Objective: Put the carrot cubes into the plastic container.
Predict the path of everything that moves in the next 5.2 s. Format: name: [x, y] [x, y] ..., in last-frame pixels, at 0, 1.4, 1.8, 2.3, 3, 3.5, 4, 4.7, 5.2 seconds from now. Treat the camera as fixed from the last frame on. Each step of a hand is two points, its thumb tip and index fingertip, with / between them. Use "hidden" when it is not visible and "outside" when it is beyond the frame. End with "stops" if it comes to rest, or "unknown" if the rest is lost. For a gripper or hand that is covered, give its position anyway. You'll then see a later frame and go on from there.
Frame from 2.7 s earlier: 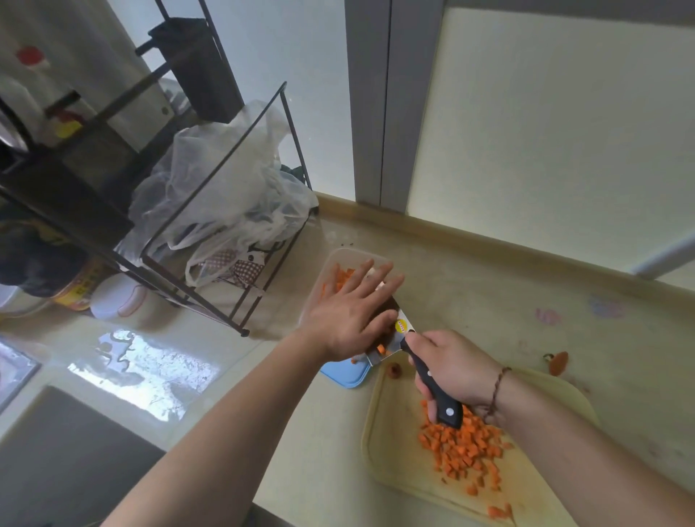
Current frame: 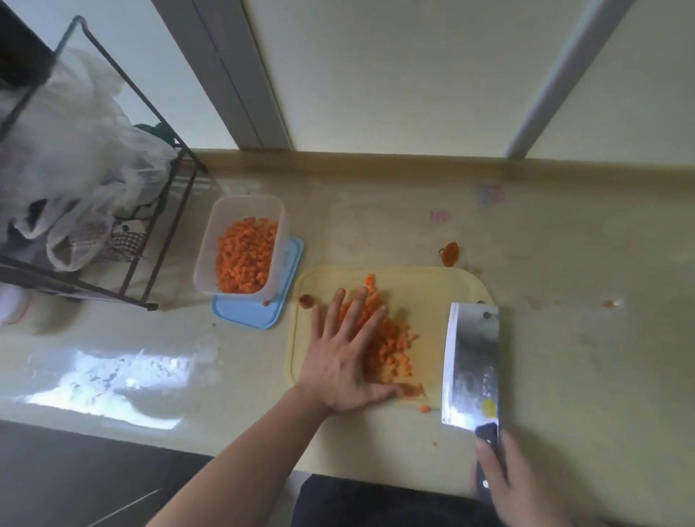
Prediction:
cleaver with black handle: [476, 386] [421, 356] [419, 340] [273, 266] [271, 263] [279, 273] [276, 272] [446, 307] [424, 267]
diced carrot cubes: [386, 342] [410, 327] [403, 308] [240, 227] [245, 279] [245, 255] stops
left hand: [402, 387]/[381, 304] [422, 320]/[402, 282] [414, 301]/[390, 266] [262, 225]/[250, 212] [264, 218]/[262, 206] [242, 215]/[244, 204] [271, 235]/[260, 193] [346, 344]/[328, 301] [392, 352]/[345, 329]
right hand: [466, 434]/[470, 440] [425, 386]/[425, 408] [421, 364]/[425, 389] [272, 277]/[286, 300] [288, 270]/[302, 290] [303, 279]/[318, 300] [292, 274]/[309, 298] [478, 336]/[491, 367] [462, 288]/[474, 303]

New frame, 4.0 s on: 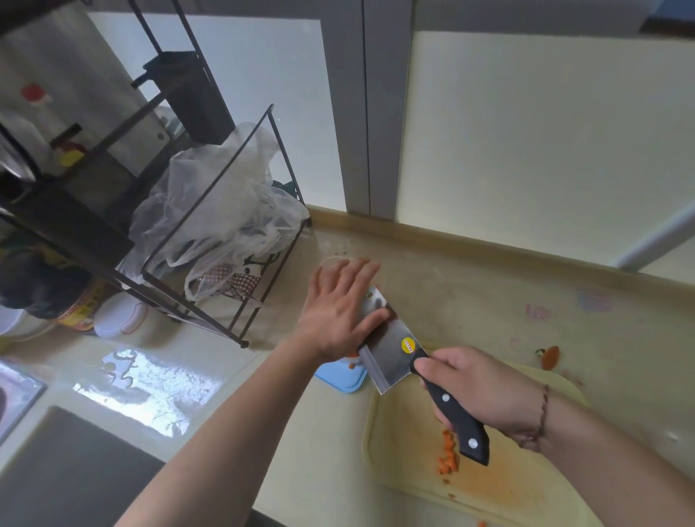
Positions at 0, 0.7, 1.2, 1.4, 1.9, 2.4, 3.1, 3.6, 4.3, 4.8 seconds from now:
cleaver with black handle: [400, 353] [563, 427] [534, 374] [525, 371] [521, 415] [545, 477] [533, 446] [428, 348] [426, 346] [469, 356]
clear plastic container: [337, 285] [337, 285] [337, 285] [337, 285] [337, 285] [337, 285] [337, 285] [337, 285] [337, 285] [342, 308]
left hand: [385, 308]/[373, 262] [441, 437]/[430, 386] [479, 453]/[428, 413] [474, 438]/[423, 404] [470, 411]/[416, 377] [473, 399]/[426, 368] [450, 396]/[431, 358] [373, 293]/[370, 256] [320, 294]/[318, 277] [301, 318]/[308, 320]
right hand: [415, 360]/[432, 390] [595, 468]/[612, 510] [567, 401]/[582, 422] [559, 394]/[568, 411] [559, 421]/[570, 429] [559, 475]/[569, 482] [578, 455]/[607, 486] [464, 346]/[485, 380] [473, 360]/[494, 392] [503, 389]/[526, 414]

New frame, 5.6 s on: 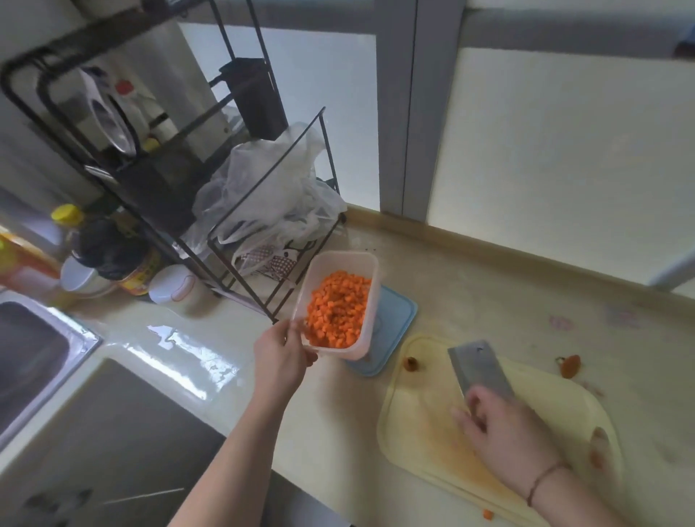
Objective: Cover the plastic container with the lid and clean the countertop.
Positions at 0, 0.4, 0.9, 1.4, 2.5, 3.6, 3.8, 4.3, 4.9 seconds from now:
cleaver with black handle: [483, 375] [454, 369] stops
clear plastic container: [338, 304] [321, 336] [296, 389] [358, 327] [365, 335] [361, 331] [359, 333] [346, 320] [350, 306]
blue plastic lid: [384, 328] [382, 317] [381, 315] [383, 244] [365, 320] [358, 322] [358, 323] [342, 307] [348, 297]
diced carrot cubes: [338, 310] [318, 342] [294, 386] [355, 329] hidden hidden hidden hidden hidden
left hand: [291, 320]/[309, 332] [273, 337]/[288, 349] [248, 366]/[264, 373] [315, 323]/[328, 326] [360, 362]/[323, 349] [298, 313]/[313, 324] [303, 318]/[317, 337] [356, 324]/[312, 304] [363, 319]/[320, 281]
right hand: [448, 400]/[463, 407] [381, 330]/[382, 320] [418, 283]/[412, 282] [403, 216]/[403, 217] [403, 285]/[405, 297] [352, 257]/[374, 275] [351, 262]/[376, 279] [380, 273]/[394, 297] [346, 284]/[346, 282]

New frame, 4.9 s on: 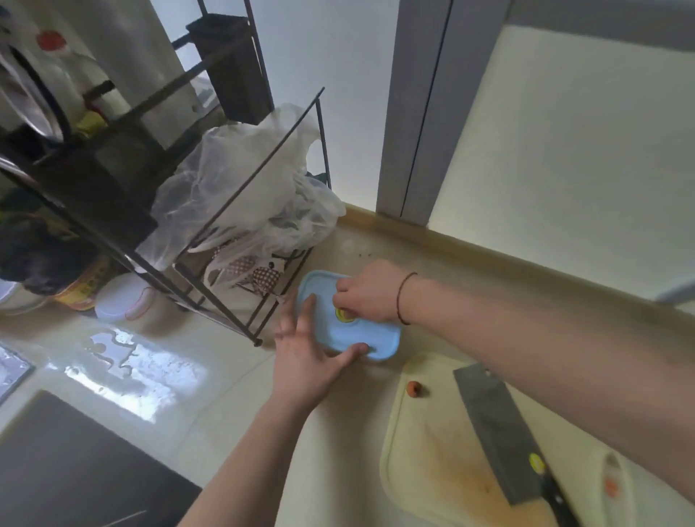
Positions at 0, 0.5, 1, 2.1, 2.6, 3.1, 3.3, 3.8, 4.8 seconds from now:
cleaver with black handle: [510, 446] [510, 446] [579, 477] outside outside stops
left hand: [367, 346]/[311, 295] [363, 345]/[308, 303] outside/[485, 495] [464, 448]/[453, 415] [508, 512]/[512, 494] outside outside outside [508, 500]/[520, 488]
right hand: [344, 301]/[342, 297] [347, 316]/[343, 295] outside/[568, 496] outside outside/[677, 413] outside outside [610, 484]/[610, 479] [619, 512]/[608, 518]

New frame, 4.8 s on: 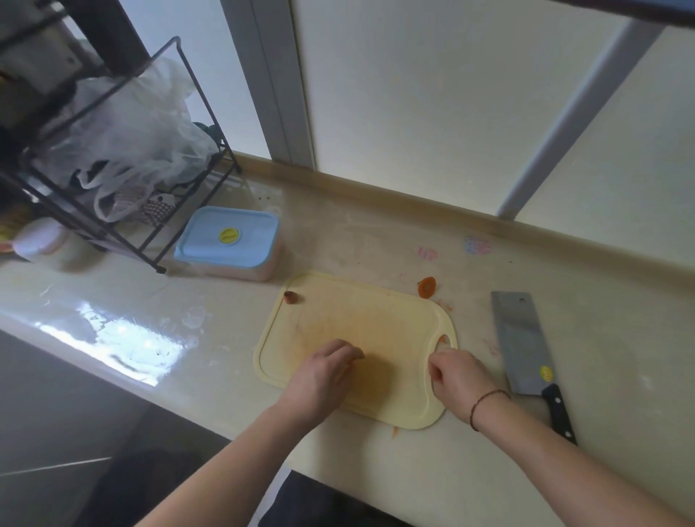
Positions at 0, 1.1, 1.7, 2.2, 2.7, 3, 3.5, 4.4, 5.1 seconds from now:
yellow cutting board: [356, 349] [356, 349] [362, 358] [348, 387] [219, 467] outside outside [150, 517] [139, 520]
round carrot top slice: [427, 287] [381, 329] [378, 341] [367, 366] [228, 438] [114, 505] hidden hidden hidden
small dark carrot stub: [291, 297] [291, 297] [294, 322] [266, 366] [82, 497] outside outside hidden hidden
left hand: [349, 367]/[359, 357] [292, 326]/[290, 305] [266, 314]/[266, 305] [214, 339]/[228, 336] [140, 506]/[120, 426] outside/[129, 502] outside/[121, 491] [121, 506]/[123, 487] [115, 517]/[116, 494]
right hand: [441, 373]/[433, 379] [361, 334]/[371, 313] [454, 357]/[449, 375] [453, 375]/[436, 380] [318, 426]/[293, 437] [201, 479]/[181, 493] [170, 498]/[152, 514] [173, 494]/[161, 506] [156, 503]/[145, 513]

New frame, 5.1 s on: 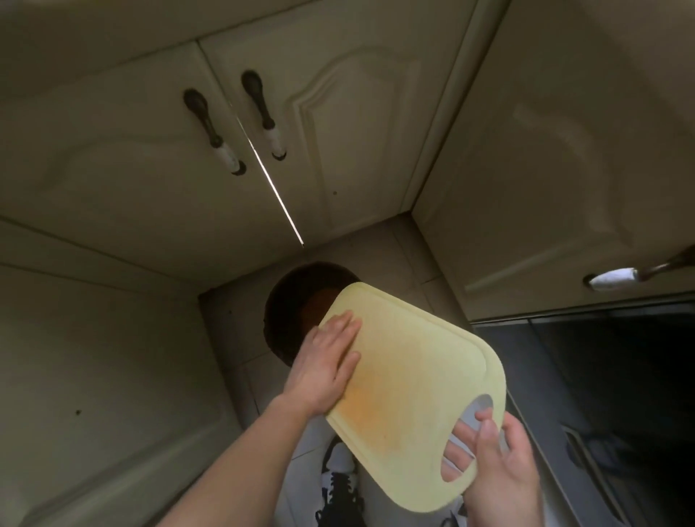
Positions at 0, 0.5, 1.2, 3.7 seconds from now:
yellow cutting board: [410, 393] [600, 491] hidden hidden
left hand: [359, 347]/[357, 314] [350, 334]/[368, 339] unknown
right hand: [485, 417]/[470, 419] outside unknown

